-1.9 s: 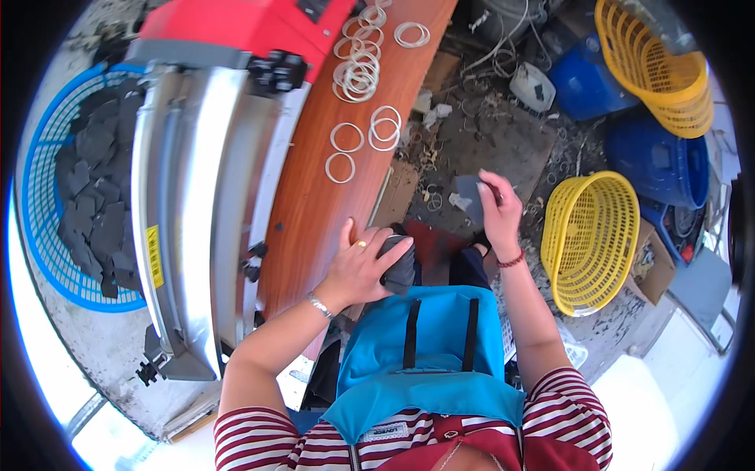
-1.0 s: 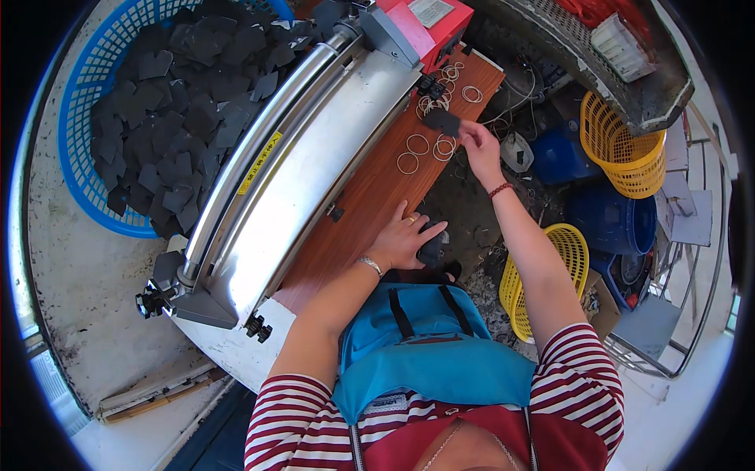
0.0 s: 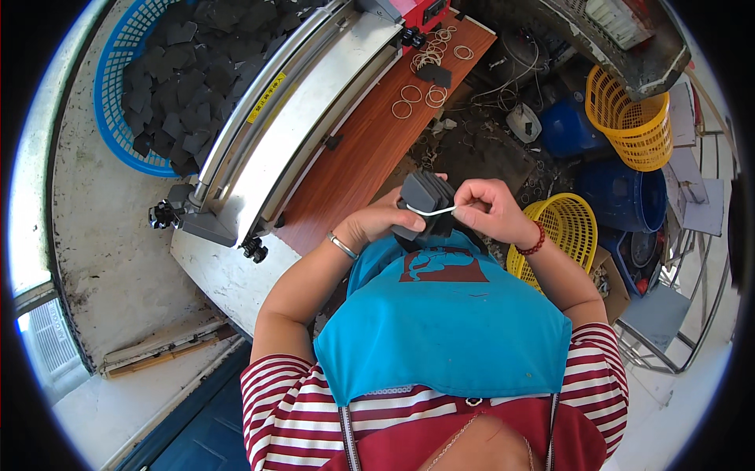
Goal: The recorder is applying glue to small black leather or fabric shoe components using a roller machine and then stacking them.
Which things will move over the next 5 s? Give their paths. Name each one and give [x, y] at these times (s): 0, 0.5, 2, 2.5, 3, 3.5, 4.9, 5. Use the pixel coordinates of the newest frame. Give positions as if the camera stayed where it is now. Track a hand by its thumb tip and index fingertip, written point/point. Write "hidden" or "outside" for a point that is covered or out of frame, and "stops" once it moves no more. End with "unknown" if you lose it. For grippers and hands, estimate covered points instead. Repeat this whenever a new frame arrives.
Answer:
thick stack of black leather pieces: [426, 207] [432, 226] [375, 141] [368, 146] hidden hidden [342, 145] [342, 145]
white rubber band: [432, 212] [474, 157] hidden hidden hidden hidden hidden hidden
fanned bunch of black leather pieces: hidden hidden hidden [378, 130] [357, 130] [322, 117] [275, 152] [277, 151]
left hand: [422, 228]/[443, 179] [426, 256]/[432, 185] [367, 138]/[360, 147] [372, 163]/[350, 152] [350, 130]/[356, 119] [315, 111]/[317, 102] [268, 154]/[272, 146] [270, 154]/[273, 146]
right hand: [458, 216]/[463, 218] [472, 147]/[471, 149] [383, 149]/[386, 132] [389, 131]/[389, 131] [374, 115]/[363, 130] [340, 100]/[333, 107] [321, 94]/[339, 97] [303, 90]/[320, 90]

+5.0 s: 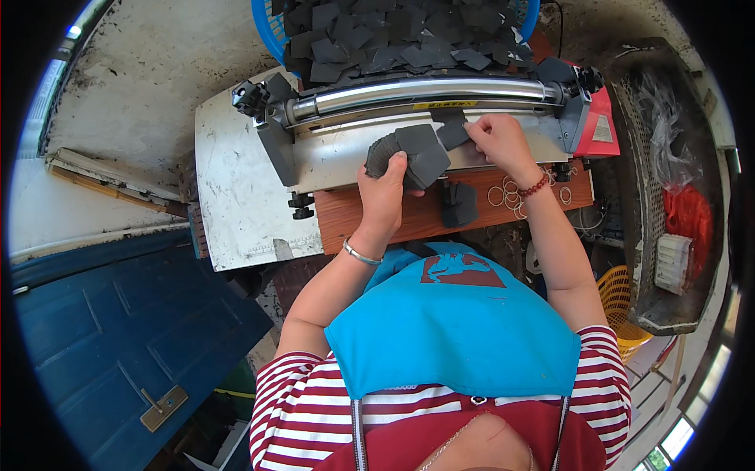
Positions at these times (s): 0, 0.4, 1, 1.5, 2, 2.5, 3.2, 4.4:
fanned bunch of black leather pieces: [408, 155] [407, 143] [403, 143] [398, 143] [399, 138] [406, 135] [396, 135] [397, 135]
left hand: [401, 153]/[407, 147] [400, 143]/[407, 135] [400, 140]/[411, 135] [396, 139]/[406, 136] [402, 137]/[409, 128] [409, 133]/[414, 124] [399, 131]/[409, 119] [404, 130]/[409, 121]
right hand: [466, 125]/[474, 137] [449, 143]/[456, 159] [442, 139]/[449, 152] [464, 126]/[477, 143] [463, 136]/[474, 152] [448, 135]/[459, 152] [454, 137]/[467, 156] [466, 132]/[477, 151]

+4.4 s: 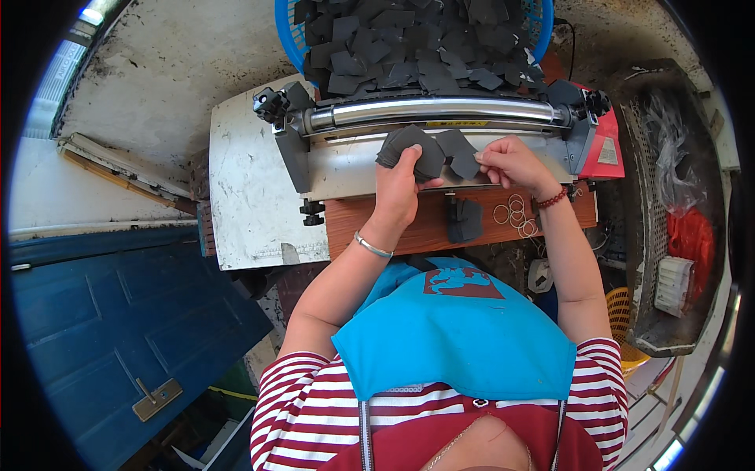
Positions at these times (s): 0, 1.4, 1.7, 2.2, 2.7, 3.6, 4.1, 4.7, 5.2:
fanned bunch of black leather pieces: [410, 151] [427, 152] [417, 153] [437, 154] [442, 153] [436, 149] [440, 147] stops
left hand: [417, 147]/[423, 138] [432, 147]/[436, 141] [426, 145]/[437, 139] [430, 146]/[444, 146] [432, 147]/[438, 159] [418, 146]/[429, 158] [423, 145]/[435, 159] [425, 147]/[433, 149] [426, 149]/[431, 149]
right hand: [476, 152]/[486, 170] [464, 149]/[473, 169] [481, 140]/[491, 160] [462, 158]/[466, 174] [468, 165]/[469, 175] [474, 159]/[478, 177] [460, 162]/[469, 182] [463, 159]/[467, 177] [471, 149]/[478, 169]

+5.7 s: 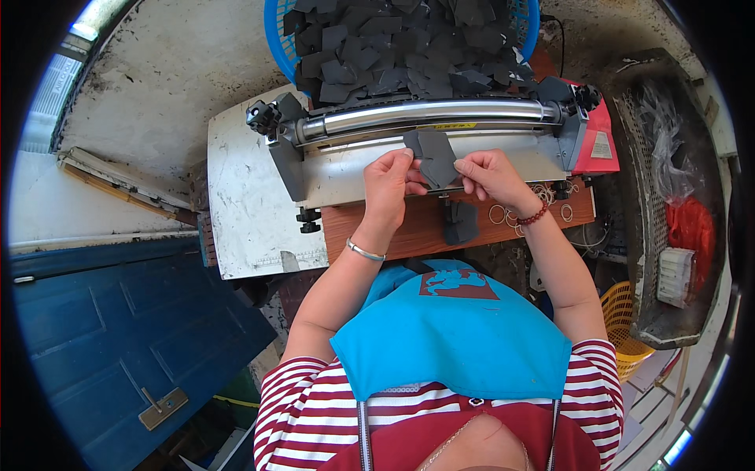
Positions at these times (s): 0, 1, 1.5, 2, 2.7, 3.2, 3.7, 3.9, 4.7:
fanned bunch of black leather pieces: hidden hidden hidden hidden hidden [480, 231] [480, 207] [473, 191] [427, 167]
left hand: [406, 152]/[418, 155] [413, 171]/[419, 172] [440, 186]/[448, 192] [449, 226]/[444, 230] [451, 225]/[442, 227] [475, 216]/[478, 221] [484, 197]/[480, 190] [478, 190]/[484, 183] [426, 162]/[432, 157]
right hand: [458, 163]/[462, 181] [471, 156]/[476, 174] [469, 158]/[483, 177] [483, 208]/[490, 212] [467, 234]/[469, 231] [494, 237]/[482, 229] [496, 217]/[489, 208] [497, 203]/[489, 205] [468, 145]/[478, 164]

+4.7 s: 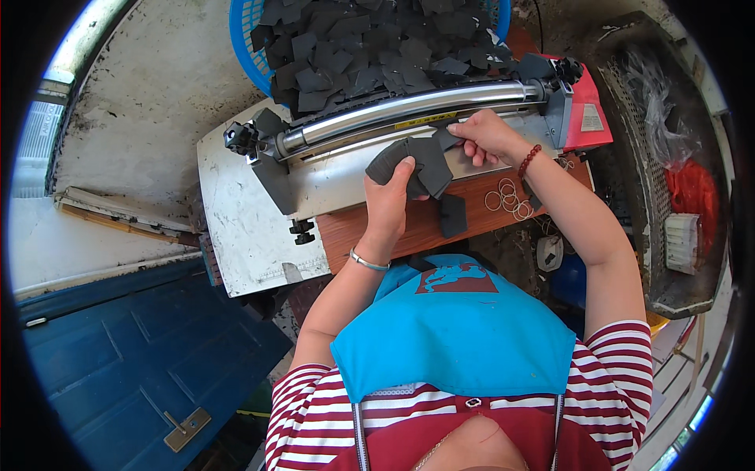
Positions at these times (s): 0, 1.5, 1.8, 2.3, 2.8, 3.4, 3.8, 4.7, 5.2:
fanned bunch of black leather pieces: [410, 164] [388, 151] [387, 149] [390, 151] [399, 153] [402, 151] [392, 152] [406, 152] [400, 149]
left hand: [409, 159]/[415, 153] [393, 146]/[390, 134] [390, 145]/[390, 135] [390, 144]/[398, 137] [393, 147]/[402, 141] [397, 148]/[405, 142] [391, 148]/[398, 142] [403, 146]/[411, 142] [398, 145]/[407, 141]
right hand: [452, 135]/[464, 153] [435, 158]/[452, 174] [448, 140]/[464, 155] [452, 134]/[464, 152] [435, 152]/[447, 168] [447, 135]/[457, 154] [458, 150]/[474, 163] [441, 145]/[452, 163] [449, 136]/[459, 154]

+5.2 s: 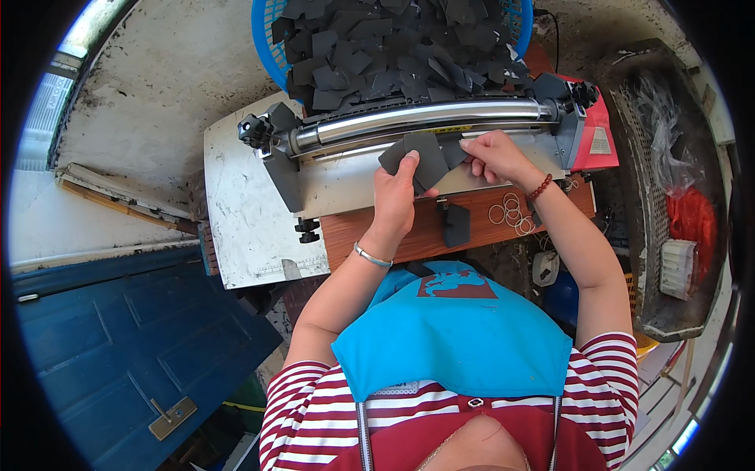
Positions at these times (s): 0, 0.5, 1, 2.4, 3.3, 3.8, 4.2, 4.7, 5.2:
left hand: [413, 154]/[421, 150] [414, 152]/[424, 147] [402, 152]/[425, 154] [404, 153]/[423, 159] [410, 157]/[429, 157] [401, 156]/[420, 160] [426, 163]/[436, 154] [457, 230]/[467, 227] [452, 240]/[450, 229]
right hand: [462, 149]/[470, 167] [464, 153]/[473, 170] [455, 162]/[466, 178] [466, 159]/[478, 175] [452, 164]/[460, 178] [473, 150]/[482, 166] [468, 162]/[479, 178] [536, 198]/[530, 206] [533, 219]/[544, 216]

